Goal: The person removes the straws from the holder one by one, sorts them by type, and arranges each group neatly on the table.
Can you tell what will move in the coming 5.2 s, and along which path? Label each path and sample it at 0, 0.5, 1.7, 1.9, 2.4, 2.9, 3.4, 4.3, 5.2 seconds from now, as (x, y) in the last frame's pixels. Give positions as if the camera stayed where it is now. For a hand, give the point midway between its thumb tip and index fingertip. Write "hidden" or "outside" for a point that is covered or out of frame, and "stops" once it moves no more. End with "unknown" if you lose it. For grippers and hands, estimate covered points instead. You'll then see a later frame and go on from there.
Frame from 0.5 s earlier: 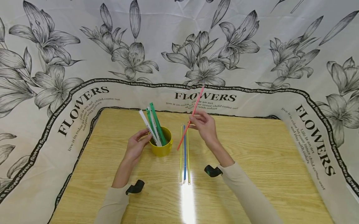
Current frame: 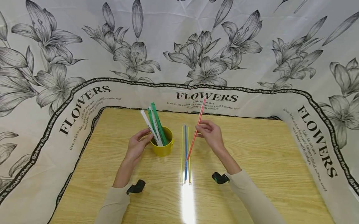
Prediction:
thin red straw: (197, 128) (198, 140) (194, 152) stops
right hand: (203, 124) (204, 135) (199, 146) (197, 146) (198, 144) (194, 131) (186, 124) (169, 121) (167, 121)

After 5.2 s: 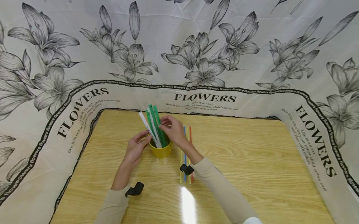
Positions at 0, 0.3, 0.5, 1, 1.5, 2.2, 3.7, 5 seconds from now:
green wrapped straw: (160, 125) (165, 123) (168, 122) (177, 119) (184, 117) (197, 128) (211, 154) (210, 156)
right hand: (166, 123) (171, 120) (175, 118) (186, 113) (195, 109) (206, 119) (217, 142) (215, 142)

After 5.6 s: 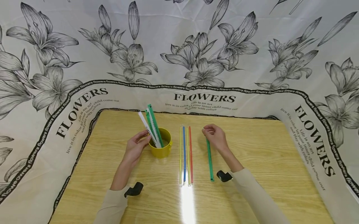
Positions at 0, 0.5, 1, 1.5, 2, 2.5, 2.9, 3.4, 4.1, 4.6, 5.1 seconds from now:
green wrapped straw: (156, 125) (156, 125) (156, 125) (156, 125) (156, 125) (156, 125) (159, 125) (167, 121) (179, 118) (187, 120) (196, 128)
right hand: (209, 129) (200, 122) (190, 118) (179, 118) (167, 121) (162, 123) (163, 123) (171, 119) (188, 110) (197, 110) (204, 118)

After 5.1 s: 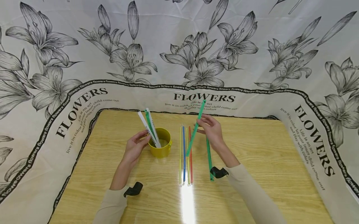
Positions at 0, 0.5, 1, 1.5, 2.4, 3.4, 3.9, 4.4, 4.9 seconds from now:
green wrapped straw: (196, 128) (204, 135) (211, 143) (217, 149) (214, 154) stops
right hand: (204, 117) (211, 125) (218, 132) (222, 137) (218, 143) (212, 131) (204, 121) (192, 117) (179, 116)

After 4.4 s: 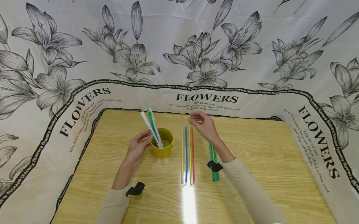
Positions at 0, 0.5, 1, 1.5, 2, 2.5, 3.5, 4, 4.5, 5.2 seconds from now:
white wrapped straw: (156, 128) (156, 128) (156, 128) (156, 128) (158, 127) (163, 127) (177, 118) (185, 118) (195, 123) (208, 134)
right hand: (195, 118) (181, 117) (169, 121) (162, 124) (162, 125) (167, 123) (186, 110) (195, 107) (204, 112) (215, 122)

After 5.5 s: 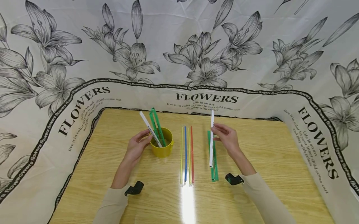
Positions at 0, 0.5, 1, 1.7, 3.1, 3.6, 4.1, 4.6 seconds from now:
white wrapped straw: (212, 139) (218, 147) (221, 153) (218, 155) stops
right hand: (218, 127) (224, 134) (226, 141) (222, 143) (217, 132) (210, 125) (200, 120) (187, 118)

